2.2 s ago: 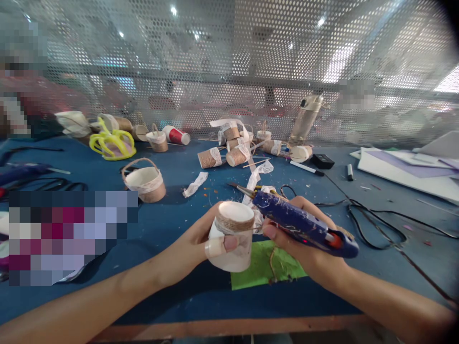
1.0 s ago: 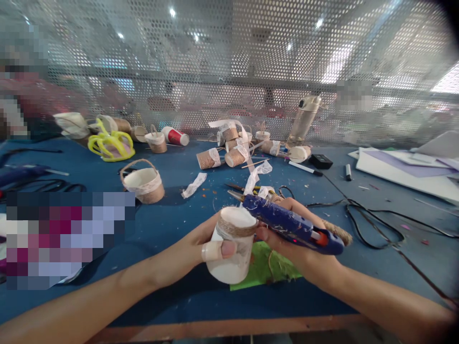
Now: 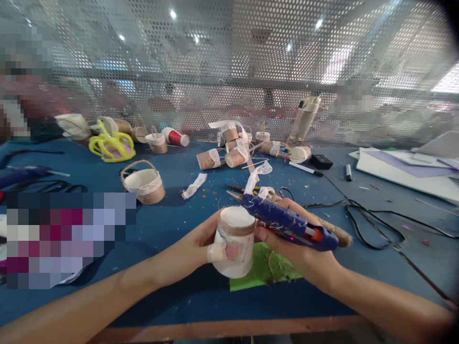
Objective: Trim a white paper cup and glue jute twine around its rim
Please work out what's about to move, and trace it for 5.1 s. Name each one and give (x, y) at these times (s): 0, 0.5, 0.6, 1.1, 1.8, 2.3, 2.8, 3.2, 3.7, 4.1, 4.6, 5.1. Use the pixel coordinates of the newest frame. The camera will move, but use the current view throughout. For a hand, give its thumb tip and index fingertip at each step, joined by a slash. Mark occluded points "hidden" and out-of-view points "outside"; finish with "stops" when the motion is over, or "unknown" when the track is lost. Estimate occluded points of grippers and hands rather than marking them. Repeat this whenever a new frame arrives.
white paper cup with twine rim: (235, 244) (220, 233) (219, 227) (215, 236) (214, 235) (216, 228) (215, 232) (214, 229) (212, 233) (212, 231) (223, 238) (227, 240)
blue hot glue gun: (287, 222) (296, 221) (303, 225) (319, 257) (312, 259) (309, 264) (309, 266) (310, 259) (311, 268) (309, 251) (312, 233) (304, 246)
left hand: (241, 247)/(248, 220) (220, 236)/(237, 214) (217, 232)/(235, 210) (208, 241)/(233, 217) (205, 244)/(230, 217) (221, 241)/(226, 209) (216, 241)/(227, 209) (209, 237)/(225, 209) (212, 247)/(223, 208) (208, 240)/(227, 209) (227, 243)/(237, 218) (237, 244)/(242, 219)
right hand: (257, 233)/(264, 220) (264, 230)/(274, 224) (266, 231)/(277, 226) (288, 250)/(298, 249) (287, 247)/(297, 253) (282, 242)/(301, 255) (282, 242)/(300, 254) (284, 237)/(302, 250) (284, 244)/(302, 258) (286, 244)/(298, 245) (269, 239)/(288, 232) (265, 247)/(282, 242)

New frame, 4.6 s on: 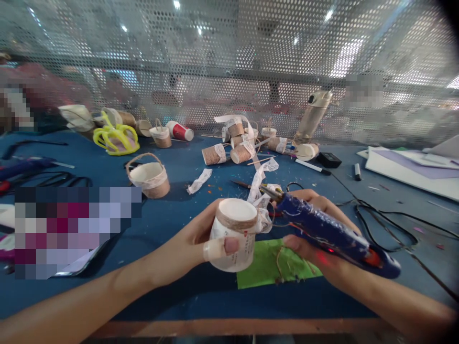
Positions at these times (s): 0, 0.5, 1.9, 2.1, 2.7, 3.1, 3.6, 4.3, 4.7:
white paper cup with twine rim: (234, 235) (237, 238) (241, 242) (241, 243) (242, 243) (243, 243) (241, 236) (244, 240) (235, 242)
blue hot glue gun: (331, 233) (320, 246) (308, 224) (307, 224) (305, 223) (305, 223) (303, 217) (302, 222) (302, 214)
left hand: (239, 241)/(247, 215) (249, 242)/(252, 216) (251, 248)/(257, 216) (250, 250)/(256, 216) (248, 250)/(257, 219) (249, 251)/(259, 220) (248, 242)/(252, 215) (254, 251)/(260, 219) (240, 253)/(257, 228)
right hand: (282, 238)/(304, 232) (277, 246)/(297, 241) (273, 236)/(284, 229) (272, 236)/(283, 229) (270, 243)/(280, 224) (272, 235)/(279, 224) (269, 224)/(273, 214) (271, 232)/(278, 222) (274, 222)/(284, 219)

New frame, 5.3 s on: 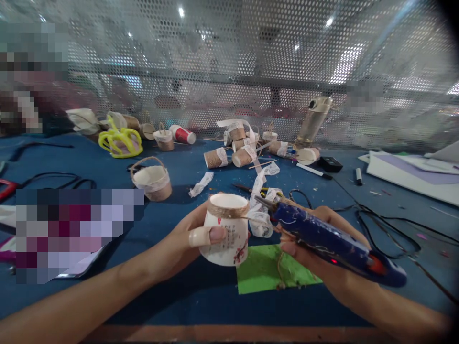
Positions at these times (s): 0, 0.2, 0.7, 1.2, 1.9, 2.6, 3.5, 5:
blue hot glue gun: (330, 242) (373, 244) (371, 253) (331, 250) (326, 273) (327, 276) (326, 276) (330, 272)
left hand: (224, 233)/(243, 210) (232, 228)/(244, 207) (221, 225)/(241, 203) (219, 233)/(238, 204) (233, 233)/(233, 198) (229, 237)/(234, 200) (225, 237)/(237, 205) (213, 236)/(238, 209)
right hand: (281, 244)/(298, 239) (300, 235)/(313, 237) (311, 247)/(328, 250) (293, 249)/(310, 250) (296, 247)/(314, 260) stops

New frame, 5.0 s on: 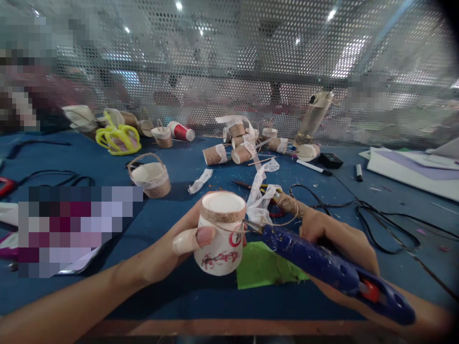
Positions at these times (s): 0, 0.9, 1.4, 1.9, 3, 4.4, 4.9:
white paper cup with twine rim: (220, 233) (223, 229) (223, 228) (238, 236) (239, 236) (245, 244) (242, 242)
blue hot glue gun: (328, 268) (329, 269) (326, 249) (318, 241) (315, 224) (306, 227) (303, 224)
left hand: (210, 233)/(236, 205) (214, 232)/(235, 204) (214, 224)/(234, 202) (242, 238)/(250, 213) (244, 238)/(250, 213) (248, 239)/(258, 217) (242, 235)/(257, 218)
right hand: (293, 241)/(311, 256) (294, 233)/(312, 261) (294, 244)/(322, 250) (274, 249)/(296, 239) (276, 234)/(289, 232) (273, 234)/(285, 227) (270, 230)/(282, 226)

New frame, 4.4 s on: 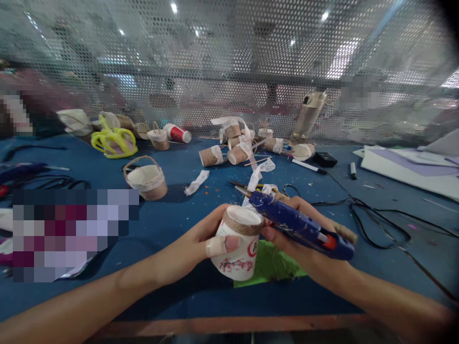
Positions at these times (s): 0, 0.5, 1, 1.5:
blue hot glue gun: (298, 225) (294, 222) (298, 222) (292, 233)
left hand: (241, 238)/(252, 216) (235, 234)/(250, 217) (239, 237)/(253, 218) (245, 254)/(249, 217)

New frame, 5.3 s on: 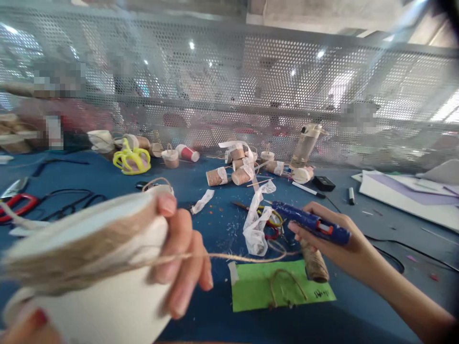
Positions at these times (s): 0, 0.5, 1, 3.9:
white paper cup with twine rim: hidden (189, 303) (190, 300) (228, 309)
blue hot glue gun: (310, 221) (338, 267) (313, 216) (301, 228)
jute twine spool: (314, 261) (314, 261) hidden (279, 259)
right hand: (295, 229)/(302, 230) (326, 270)/(313, 246) (292, 223)/(286, 210) (296, 248)/(291, 236)

